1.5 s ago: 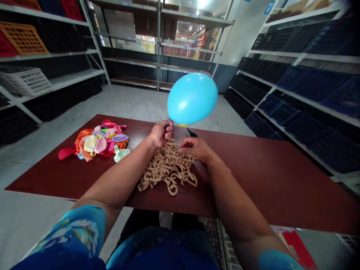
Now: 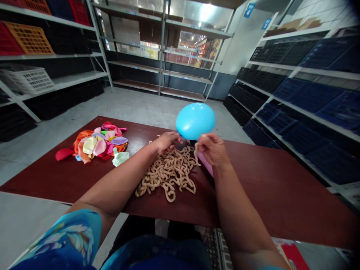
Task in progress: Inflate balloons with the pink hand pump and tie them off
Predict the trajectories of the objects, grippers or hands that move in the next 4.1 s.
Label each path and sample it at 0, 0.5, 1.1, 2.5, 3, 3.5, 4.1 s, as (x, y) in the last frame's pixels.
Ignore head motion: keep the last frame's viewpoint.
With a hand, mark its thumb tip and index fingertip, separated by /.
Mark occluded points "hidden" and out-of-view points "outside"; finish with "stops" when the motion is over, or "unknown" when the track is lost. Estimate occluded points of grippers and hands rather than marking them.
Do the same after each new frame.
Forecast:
inflated blue balloon: (196, 121) (191, 120) (194, 122) (204, 110) (186, 110) (183, 114) (179, 118)
tan elastic band: (196, 152) (183, 145) (184, 138) (175, 130) (174, 132) (173, 134) (176, 134)
left hand: (182, 133)/(179, 139) (183, 134)/(184, 141) (179, 132)/(177, 139) (179, 131)/(174, 133) (175, 131)/(172, 134) unknown
right hand: (205, 138)/(204, 137) (184, 145)/(184, 145) (190, 139)/(191, 139) (175, 135)/(174, 128) (177, 133)/(180, 138) (176, 136)/(175, 136) (179, 135)/(177, 134)

